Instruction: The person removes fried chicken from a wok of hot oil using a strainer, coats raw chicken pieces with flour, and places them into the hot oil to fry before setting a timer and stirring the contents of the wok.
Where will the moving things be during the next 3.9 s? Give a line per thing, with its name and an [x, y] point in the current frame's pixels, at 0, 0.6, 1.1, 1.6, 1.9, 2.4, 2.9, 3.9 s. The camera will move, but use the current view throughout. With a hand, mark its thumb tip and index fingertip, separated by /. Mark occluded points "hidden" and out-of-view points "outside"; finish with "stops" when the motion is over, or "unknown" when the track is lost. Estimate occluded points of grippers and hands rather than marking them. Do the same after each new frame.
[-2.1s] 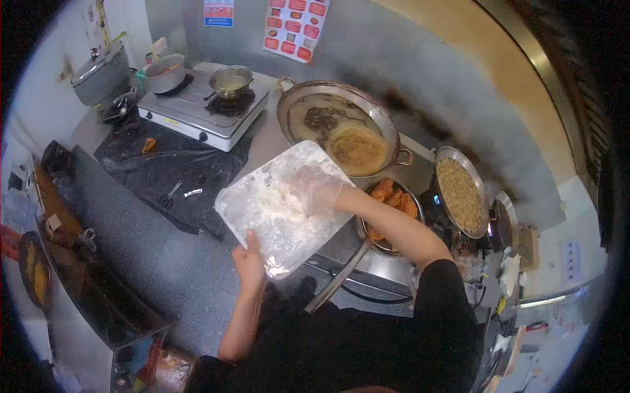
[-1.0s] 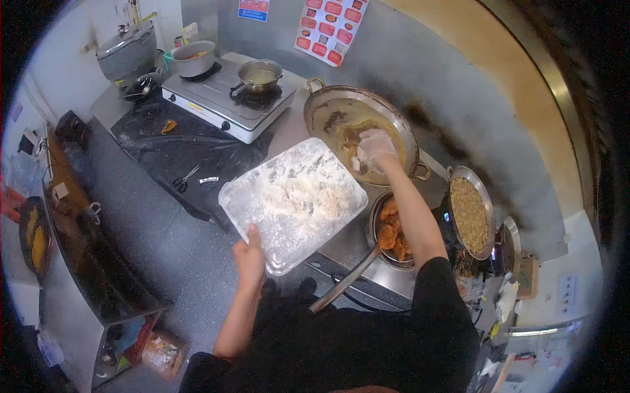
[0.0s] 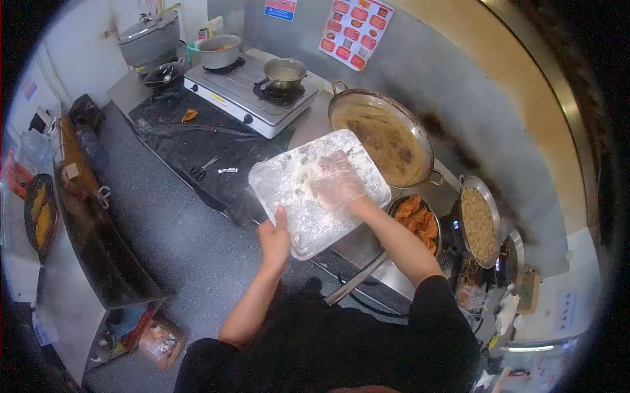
flour-dusted metal tray: [318, 192] [313, 202] [451, 285] [464, 378] outside outside stops
floured raw chicken piece: [328, 183] [379, 153] hidden hidden hidden hidden hidden hidden
left hand: [281, 209]/[286, 212] [271, 220]/[279, 228] [414, 297]/[393, 289] [469, 375]/[461, 375] [470, 390]/[460, 392] outside outside outside
right hand: [315, 182]/[323, 161] [385, 152]/[386, 149] [483, 331]/[489, 323] outside outside outside outside outside

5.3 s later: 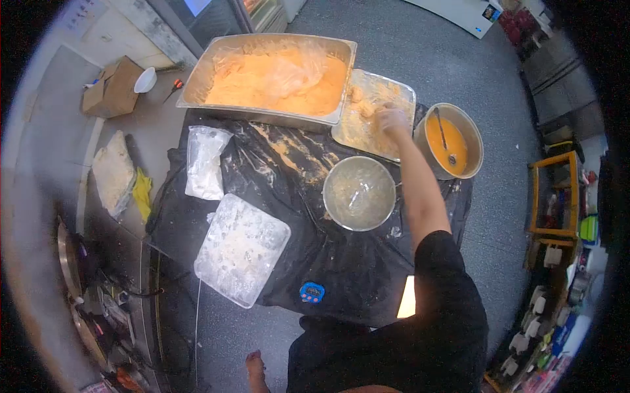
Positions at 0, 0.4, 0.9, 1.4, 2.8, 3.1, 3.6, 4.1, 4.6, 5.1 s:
bunch of orange breaded raw chicken: [374, 110] [376, 112] [373, 110] [378, 109] [362, 103] [373, 101] [366, 114] [139, 358] outside outside
left hand: [259, 353]/[258, 353] [260, 356]/[261, 358] [260, 355]/[259, 355] [256, 355]/[256, 356] [251, 353]/[252, 355] [250, 355]/[251, 355] [248, 356]/[248, 356] outside/[259, 392] outside outside
right hand: [381, 117]/[384, 110] [382, 129]/[385, 127] [378, 116]/[375, 106] [379, 114]/[382, 102] [348, 103]/[355, 89] [366, 99]/[370, 89] [347, 131]/[352, 107] [136, 389]/[126, 371] outside outside

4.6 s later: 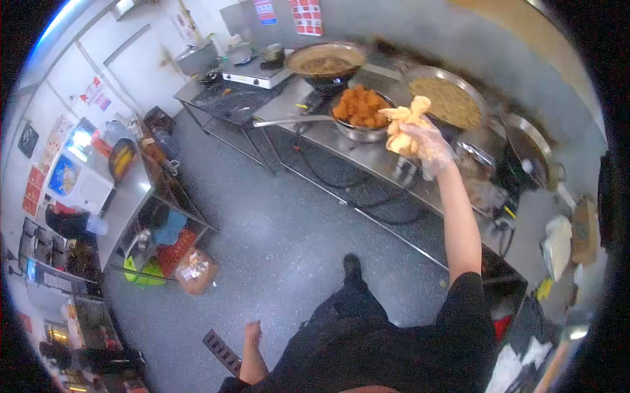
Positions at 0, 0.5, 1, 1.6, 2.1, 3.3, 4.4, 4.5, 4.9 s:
bunch of orange breaded raw chicken: [408, 125] [323, 49] [308, 61] [302, 60] hidden hidden hidden hidden hidden
left hand: [259, 321]/[260, 324] [265, 278]/[267, 282] [235, 236]/[236, 240] [220, 227]/[220, 232] [262, 200]/[258, 202] outside [468, 392]/[472, 378] outside/[438, 384] [324, 343]/[323, 339]
right hand: [405, 125]/[403, 114] [320, 50]/[324, 48] [307, 63]/[310, 60] [302, 48]/[305, 46] [312, 68]/[322, 63] outside [447, 376]/[452, 365] [464, 384]/[467, 374] outside

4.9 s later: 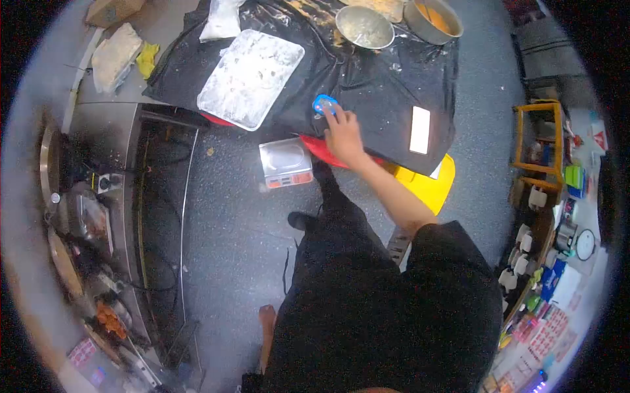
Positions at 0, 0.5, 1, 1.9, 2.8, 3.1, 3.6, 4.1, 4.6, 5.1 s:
left hand: [271, 306]/[268, 308] [286, 197]/[275, 187] [317, 129]/[319, 106] [318, 131]/[320, 107] [317, 131]/[315, 103] [314, 131]/[314, 105] [292, 208]/[288, 213] [223, 295]/[219, 287] [291, 334]/[294, 333] [221, 327]/[226, 325]
right hand: [326, 132]/[324, 109] [335, 127]/[326, 105] [344, 127]/[333, 106] [345, 128]/[335, 106] [339, 129]/[329, 110] [338, 128]/[328, 110] [338, 127]/[332, 108] [210, 274]/[218, 282] [132, 207]/[132, 205] [121, 170]/[126, 165]

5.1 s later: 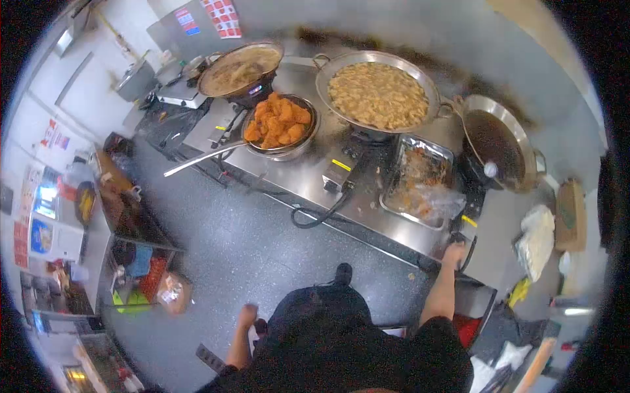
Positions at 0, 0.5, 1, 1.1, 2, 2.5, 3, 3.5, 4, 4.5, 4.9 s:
large long-handled strainer: [281, 124] [281, 124] [281, 124] [281, 124] [281, 124] [276, 122] [270, 121] [244, 115] [300, 149] [382, 189] [403, 178]
pile of fried chicken: [278, 121] [278, 121] [278, 121] [278, 121] [278, 121] [273, 119] [266, 118] [242, 113] [298, 147] [382, 188] [407, 176]
small mesh skimmer: hidden hidden hidden hidden [291, 156] [262, 157] [277, 146] [298, 119] [395, 180] [422, 204] [445, 178]
left hand: [258, 308]/[258, 311] [288, 257]/[286, 258] [404, 217]/[403, 211] [409, 211]/[408, 206] [344, 223]/[344, 223] [223, 155]/[221, 158] [225, 162]/[226, 162] [203, 172]/[204, 171] [259, 236]/[256, 234] [340, 266]/[335, 265] [372, 238]/[368, 239]
right hand: [456, 237]/[457, 242] [449, 223]/[456, 226] [416, 205]/[412, 202] [416, 210]/[412, 203] [358, 184]/[351, 186] [260, 175]/[260, 181] [275, 179]/[279, 182] [308, 166]/[312, 170] [411, 234]/[412, 234] [420, 263]/[418, 262] [446, 230]/[448, 231]

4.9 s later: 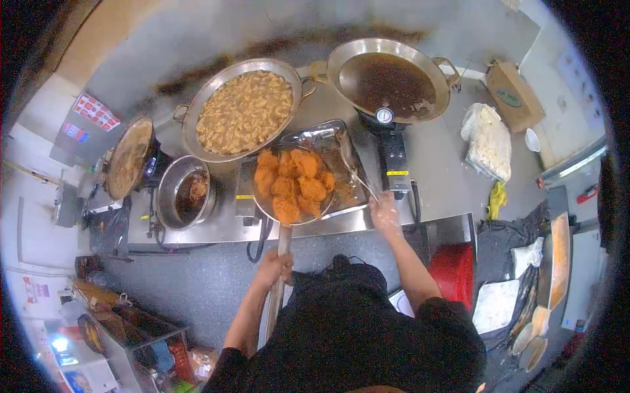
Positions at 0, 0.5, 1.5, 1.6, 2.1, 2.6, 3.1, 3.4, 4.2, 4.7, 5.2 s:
large long-handled strainer: [293, 185] [299, 179] [289, 182] [290, 180] [292, 165] [290, 171] [293, 173] [294, 172] [206, 195] [158, 200] [173, 199]
pile of fried chicken: [293, 183] [301, 178] [303, 190] [305, 188] [305, 190] [320, 194] [328, 190] stops
small mesh skimmer: [345, 150] [341, 156] [340, 151] [339, 149] [318, 148] [314, 155] [317, 154] [303, 176] [304, 175] [243, 91] [216, 108]
rectangular steel draining tray: [331, 167] [325, 178] [327, 190] stops
left hand: [291, 259]/[288, 262] [268, 238]/[274, 228] [247, 214]/[243, 217] [242, 209]/[237, 210] [240, 173]/[239, 181] [263, 158]/[261, 156] [268, 129]/[264, 136] [252, 146]/[252, 151] [136, 255]/[146, 265] [136, 252]/[140, 253] [153, 250]/[159, 247]
right hand: [372, 200]/[378, 198] [358, 215]/[361, 212] [361, 201]/[364, 210] [359, 196]/[361, 209] [343, 188]/[348, 205] [343, 196]/[347, 208] [352, 194]/[356, 209] [352, 209]/[364, 216] [346, 210]/[351, 212] [284, 143]/[286, 134] [246, 109]/[250, 113]

